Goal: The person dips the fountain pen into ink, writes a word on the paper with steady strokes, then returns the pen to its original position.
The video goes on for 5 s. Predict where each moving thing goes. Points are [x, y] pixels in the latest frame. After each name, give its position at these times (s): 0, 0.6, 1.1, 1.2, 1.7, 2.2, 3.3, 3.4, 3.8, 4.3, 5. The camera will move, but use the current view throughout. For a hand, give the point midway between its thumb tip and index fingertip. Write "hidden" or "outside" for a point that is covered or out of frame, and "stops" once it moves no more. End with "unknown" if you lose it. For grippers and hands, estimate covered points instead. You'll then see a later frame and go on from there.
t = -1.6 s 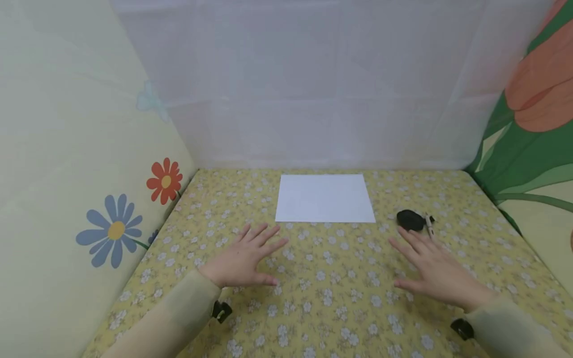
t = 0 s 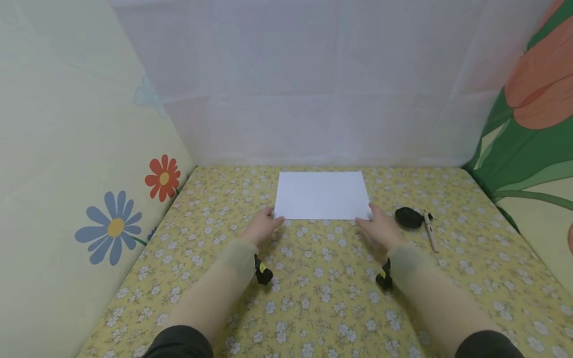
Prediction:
white sheet of paper: [322, 195] [323, 195] [321, 196] [321, 197] [320, 202] [324, 210] [327, 230] [327, 232] [328, 237] [330, 245] [330, 247]
left hand: [269, 213] [269, 209] [267, 211] [266, 211] [267, 216] [266, 223] [267, 246] [266, 247] [266, 255] [265, 264] [263, 265]
right hand: [354, 210] [355, 208] [355, 208] [355, 208] [357, 210] [357, 215] [367, 238] [367, 239] [370, 245] [373, 255] [374, 260]

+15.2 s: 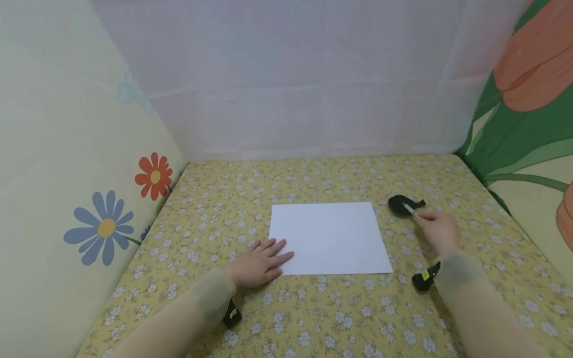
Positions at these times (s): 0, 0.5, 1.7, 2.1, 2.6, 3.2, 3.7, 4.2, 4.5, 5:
right hand: [405, 217] [406, 216] [408, 212] [413, 210] [415, 210] [419, 209] [419, 208] [417, 207] [413, 206] [396, 206]

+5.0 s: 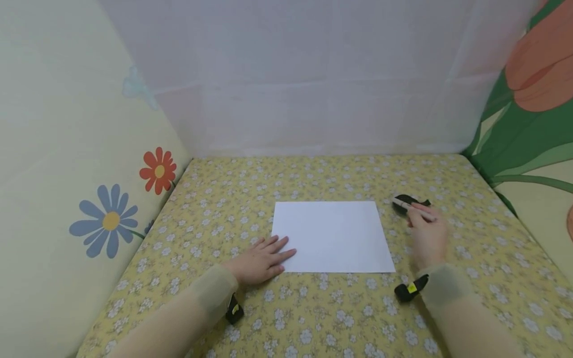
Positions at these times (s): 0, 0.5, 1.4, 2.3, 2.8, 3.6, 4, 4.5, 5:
fountain pen: [414, 209] [383, 207] [356, 215] [342, 220] [338, 223] [333, 225] [331, 226] [335, 225] [343, 226]
right hand: [400, 205] [373, 204] [345, 212] [330, 218] [326, 221] [321, 223] [319, 225] [324, 225] [330, 225]

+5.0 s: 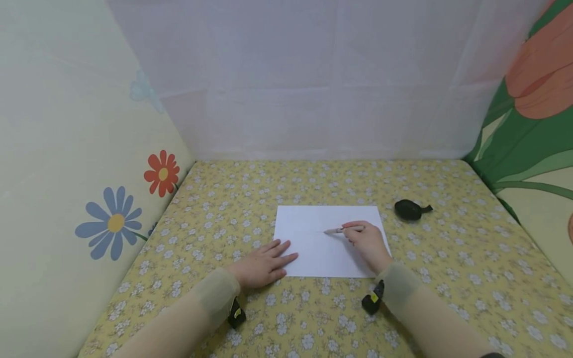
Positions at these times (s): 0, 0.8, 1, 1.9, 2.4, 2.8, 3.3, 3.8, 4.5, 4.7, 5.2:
fountain pen: [345, 230] [353, 230] [355, 229] [359, 230] [354, 227] [347, 224] [342, 221] [342, 222] [341, 226] [341, 228] [341, 231]
right hand: [333, 229] [343, 228] [345, 228] [346, 229] [342, 225] [335, 223] [330, 220] [330, 220] [329, 225] [329, 227] [329, 231]

